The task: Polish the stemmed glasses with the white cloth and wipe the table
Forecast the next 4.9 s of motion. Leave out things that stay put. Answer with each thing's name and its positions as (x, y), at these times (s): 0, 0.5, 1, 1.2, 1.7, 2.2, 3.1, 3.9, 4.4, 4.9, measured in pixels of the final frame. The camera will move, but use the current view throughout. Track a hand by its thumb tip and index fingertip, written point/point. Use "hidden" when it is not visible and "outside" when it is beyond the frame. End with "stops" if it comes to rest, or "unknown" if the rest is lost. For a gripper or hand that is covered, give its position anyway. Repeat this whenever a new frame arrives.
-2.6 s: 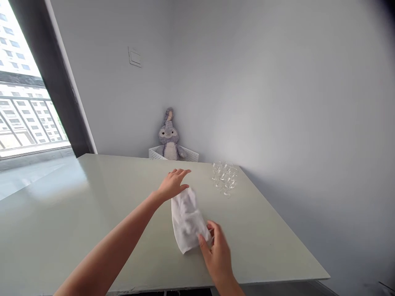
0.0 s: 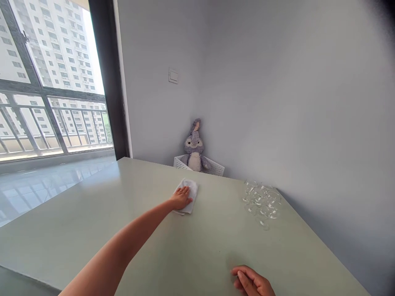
white cloth: (186, 196) (105, 191) (102, 211) (145, 226) (212, 264) (218, 203) (295, 274) (313, 279) stops
clear stemmed glass: (266, 215) (266, 215) (266, 215) (266, 215) (266, 215) (266, 215) (266, 215) (259, 214) (204, 209) (180, 194)
left hand: (191, 199)/(191, 191) (115, 190)/(109, 187) (115, 207)/(107, 203) (149, 227)/(146, 213) (194, 220)/(193, 210) (185, 212)/(183, 206) (186, 212)/(185, 209) (192, 216)/(193, 213) (205, 213)/(205, 211) unknown

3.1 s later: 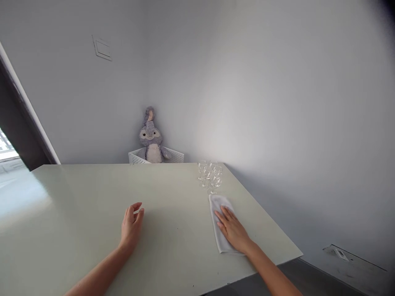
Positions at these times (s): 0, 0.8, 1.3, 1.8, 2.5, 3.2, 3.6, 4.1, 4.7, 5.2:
clear stemmed glass: (213, 183) (208, 187) (161, 199) (133, 193) (92, 184) stops
clear stemmed glass: hidden hidden hidden hidden (193, 184) (96, 197) (89, 195) stops
clear stemmed glass: hidden hidden hidden hidden (200, 172) (200, 172) (200, 172) (203, 172) (167, 193) (116, 207)
left hand: (142, 209)/(142, 206) (150, 210)/(151, 207) (164, 203)/(165, 201) unknown
right hand: (219, 224)/(215, 212) (202, 191)/(205, 192) (168, 212)/(167, 204) (202, 198)/(202, 197) (188, 191)/(189, 189) (173, 209)/(172, 210) (172, 208)/(171, 209) (196, 178)/(200, 174) (166, 198)/(165, 196) (175, 200)/(173, 192)

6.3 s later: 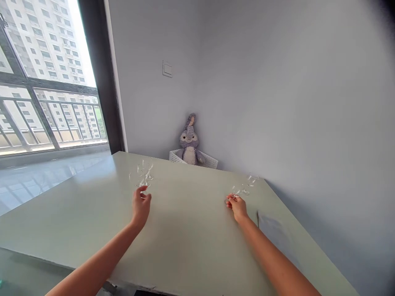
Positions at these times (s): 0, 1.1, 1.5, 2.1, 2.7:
clear stemmed glass: (235, 196) (142, 199) (130, 194) stops
clear stemmed glass: (249, 184) (249, 184) (252, 183) (232, 189) (165, 214)
left hand: (148, 194)/(146, 188) (151, 200)/(148, 199) (135, 199)/(133, 194) (120, 202)/(112, 195) (169, 218)/(169, 216)
right hand: (227, 197)/(230, 195) (221, 195)/(221, 193) (243, 190)/(249, 188) (225, 193)/(226, 192) (173, 225)/(170, 211)

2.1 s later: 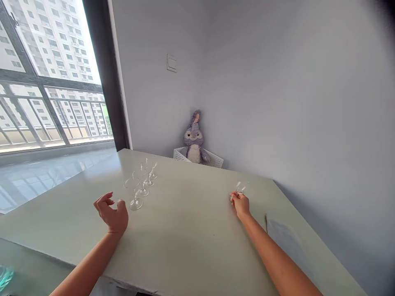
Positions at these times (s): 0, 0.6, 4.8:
white cloth: (288, 243) (288, 243) (241, 198)
clear stemmed glass: (239, 192) (168, 218) (125, 206)
left hand: (123, 201)/(115, 193) (172, 219)/(172, 216) (159, 257)/(157, 243)
right hand: (231, 194)/(232, 193) (176, 226)/(173, 211) (231, 198)/(231, 192)

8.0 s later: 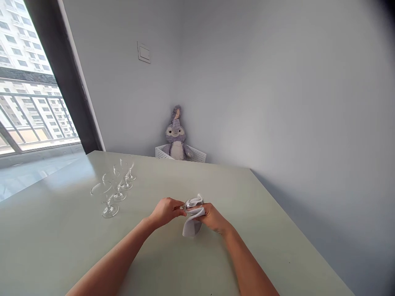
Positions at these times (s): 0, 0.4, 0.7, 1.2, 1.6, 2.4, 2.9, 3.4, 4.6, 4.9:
white cloth: (194, 217) (213, 192) (192, 194) (198, 201) (190, 204) (196, 203) (164, 230) (167, 243) stops
clear stemmed glass: (190, 206) (183, 195) (189, 204) (193, 204) (197, 194) (184, 198) (160, 184) (184, 187) (247, 184) (247, 184)
left hand: (187, 211)/(181, 215) (182, 199)/(179, 208) (181, 210)/(182, 216) (183, 209)/(186, 213) (185, 205)/(191, 205) (188, 204)/(181, 189) (168, 185)/(160, 176) (183, 198)/(176, 183) (150, 187)/(144, 180) (103, 214)/(76, 218)
right hand: (193, 218)/(189, 214) (212, 200)/(206, 194) (183, 211)/(182, 199) (212, 191)/(201, 191) (191, 200)/(184, 199) (191, 202)/(188, 201) (175, 222)/(176, 216) (181, 196)/(181, 197) (225, 201)/(224, 202) (182, 212)/(182, 220)

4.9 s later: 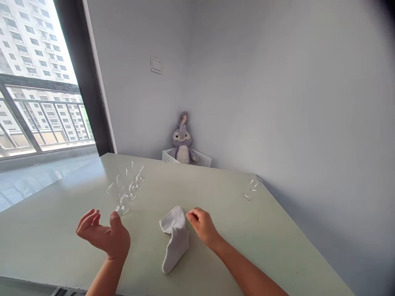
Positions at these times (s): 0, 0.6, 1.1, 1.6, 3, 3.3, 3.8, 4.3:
white cloth: (175, 238) (180, 246) (195, 219) (184, 218) (199, 223) (198, 234) (203, 212) (200, 209)
clear stemmed glass: (118, 198) (119, 198) (140, 204) (184, 207) (196, 210) (196, 219) (189, 209) (195, 205)
left hand: (119, 211)/(97, 212) (125, 201)/(117, 198) (147, 204)/(143, 201) (180, 213)/(182, 200) (190, 219)/(192, 212) (189, 224)/(188, 226) (183, 216)/(182, 219) (191, 213)/(193, 205)
right hand: (189, 213)/(189, 221) (179, 224)/(181, 229) (208, 206)/(208, 213) (182, 219)/(180, 215) (202, 223)/(198, 228) (201, 237)/(196, 238) (204, 233)/(198, 210) (211, 196)/(204, 201)

